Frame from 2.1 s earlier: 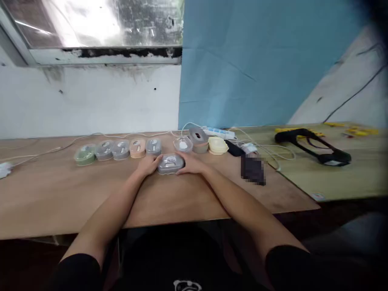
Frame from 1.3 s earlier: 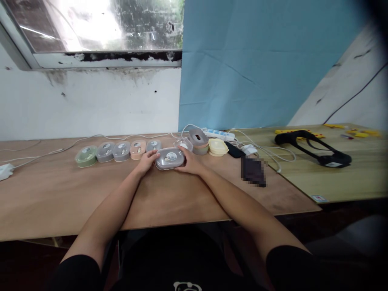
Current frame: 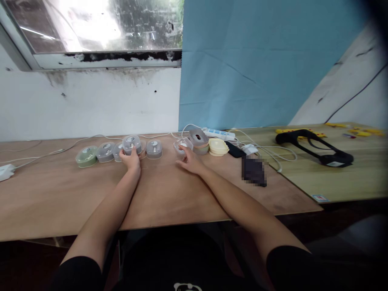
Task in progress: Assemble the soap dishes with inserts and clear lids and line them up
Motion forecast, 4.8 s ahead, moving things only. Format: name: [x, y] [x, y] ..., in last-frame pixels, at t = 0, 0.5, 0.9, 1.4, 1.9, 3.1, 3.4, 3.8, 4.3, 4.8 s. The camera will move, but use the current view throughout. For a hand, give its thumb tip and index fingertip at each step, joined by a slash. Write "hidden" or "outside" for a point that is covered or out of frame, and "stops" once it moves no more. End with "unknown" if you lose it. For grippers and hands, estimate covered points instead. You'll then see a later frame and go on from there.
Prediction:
cream soap dish base: [218, 145] [218, 145] [218, 145] [216, 144] [214, 143] [214, 130] [176, 158] [170, 164] [173, 170] [173, 171]
right hand: [178, 162]/[178, 146] [179, 159]/[179, 145] [199, 144]/[199, 138] [220, 144]/[222, 140] [209, 145]/[215, 144] [225, 140]/[221, 135] [192, 153]/[186, 155] [180, 155]/[181, 157] [200, 143]/[202, 135] [204, 142]/[201, 141]

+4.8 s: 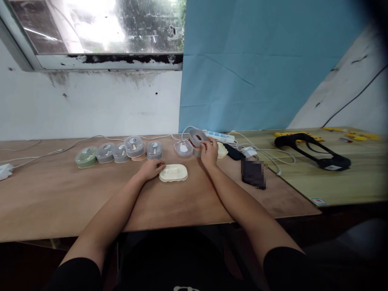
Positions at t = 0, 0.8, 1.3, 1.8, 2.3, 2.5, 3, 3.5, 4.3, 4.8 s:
grey slotted soap dish insert: [198, 138] [168, 160] [172, 164] [173, 170] stops
clear soap dish lid: [184, 147] [184, 147] [184, 147] [184, 147] [184, 147] [184, 147] [183, 147] [182, 147] [172, 158] [173, 164]
left hand: [165, 166]/[166, 166] [162, 160]/[157, 146] [162, 159]/[162, 154] [165, 163]/[166, 166] [165, 162]/[165, 166] [165, 163]/[163, 169] [165, 162]/[165, 164] [166, 162]/[166, 165] [163, 159]/[160, 149] [163, 160]/[162, 156]
right hand: [204, 144]/[201, 143] [180, 164]/[180, 163] [181, 158]/[187, 161] [180, 162]/[189, 168] [180, 160]/[187, 168] [180, 161]/[186, 168] [187, 152]/[188, 153] [187, 154]/[184, 154] [182, 155]/[185, 163] [179, 159]/[187, 169]

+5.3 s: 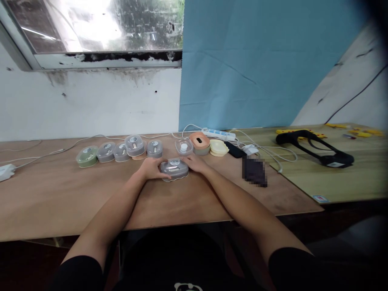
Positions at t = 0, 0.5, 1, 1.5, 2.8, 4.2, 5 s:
grey slotted soap dish insert: [175, 170] [175, 163] [174, 162] [173, 159] [153, 146] [143, 145] [142, 145]
clear soap dish lid: [175, 166] [175, 160] [174, 159] [173, 156] [153, 142] [143, 141] [142, 141]
left hand: [170, 177]/[167, 162] [168, 167]/[167, 154] [166, 166]/[165, 153] [164, 160]/[161, 153] [150, 147]/[155, 151] [128, 150]/[139, 151] [133, 150]/[143, 152]
right hand: [182, 157]/[187, 166] [182, 156]/[188, 164] [179, 165]/[180, 152] [177, 168]/[179, 150] [158, 159]/[162, 141] [151, 165]/[151, 145] [215, 147]/[219, 139]

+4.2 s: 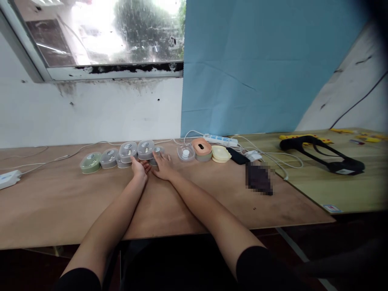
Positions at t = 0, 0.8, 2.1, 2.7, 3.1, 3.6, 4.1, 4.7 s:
cream soap dish base: [221, 153] [219, 151] [189, 159] [176, 168] [178, 175] stops
peach slotted soap dish insert: [201, 146] [201, 146] [201, 146] [201, 145] [203, 147] [188, 149] [178, 166] [176, 163]
left hand: [131, 156]/[141, 157] [135, 156]/[145, 157] [161, 156]/[165, 159] [170, 165]/[168, 159] [169, 170]/[166, 168] [170, 166]/[161, 153] [169, 167]/[165, 152] [170, 166]/[167, 166]
right hand: [153, 171]/[153, 151] [217, 152]/[221, 145] [204, 157]/[202, 154] [201, 155]/[202, 148] [205, 154]/[204, 153] [191, 163]/[196, 157] [188, 171]/[189, 162] [200, 156]/[203, 148]

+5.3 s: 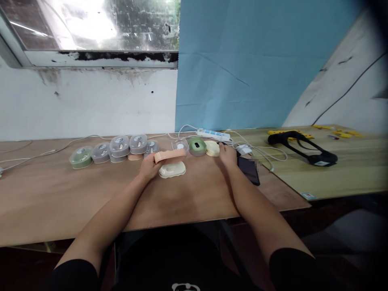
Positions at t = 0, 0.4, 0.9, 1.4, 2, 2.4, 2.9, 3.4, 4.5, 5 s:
peach slotted soap dish insert: [170, 154] [167, 153] [167, 152] [168, 155] [168, 157] [171, 159] [172, 167] [168, 165] stops
left hand: [163, 159]/[160, 161] [161, 157]/[160, 156] [161, 158]/[160, 157] [164, 159]/[162, 156] [160, 155]/[159, 149] [160, 156]/[160, 161] [163, 165]/[157, 172] [157, 161]/[154, 168] [156, 157]/[153, 166] [156, 157]/[154, 164]
right hand: [221, 142]/[219, 150] [186, 164]/[190, 169] [186, 162]/[188, 167] [188, 161]/[189, 166] [181, 156]/[182, 160] [182, 156]/[185, 164] [180, 163]/[186, 169] [185, 155]/[183, 148] [183, 155]/[182, 154] [184, 153]/[185, 151]

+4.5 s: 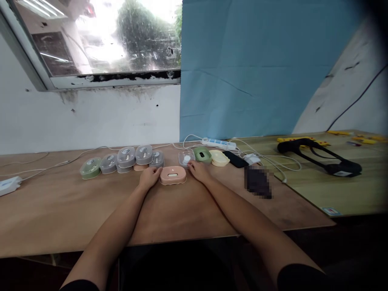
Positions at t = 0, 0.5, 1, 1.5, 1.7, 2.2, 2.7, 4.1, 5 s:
peach slotted soap dish insert: [173, 175] [173, 175] [173, 175] [173, 177] [172, 176] [172, 175] [173, 174] [173, 168] [157, 156]
clear soap dish lid: [186, 158] [185, 160] [172, 163] [173, 172] [172, 171] [172, 171] [173, 171] [172, 165] [156, 153]
left hand: [161, 168]/[158, 177] [161, 168]/[159, 174] [163, 167]/[160, 157] [167, 169]/[166, 167] [163, 168]/[163, 166] [165, 168]/[163, 165] [166, 168]/[163, 164] [156, 162]/[158, 166] [132, 156]/[127, 152]
right hand: [189, 165]/[187, 164] [189, 164]/[190, 161] [183, 166]/[183, 162] [181, 169]/[183, 170] [180, 169]/[181, 168] [179, 173]/[181, 171] [179, 181]/[178, 164] [177, 179]/[178, 160] [154, 164]/[165, 149]

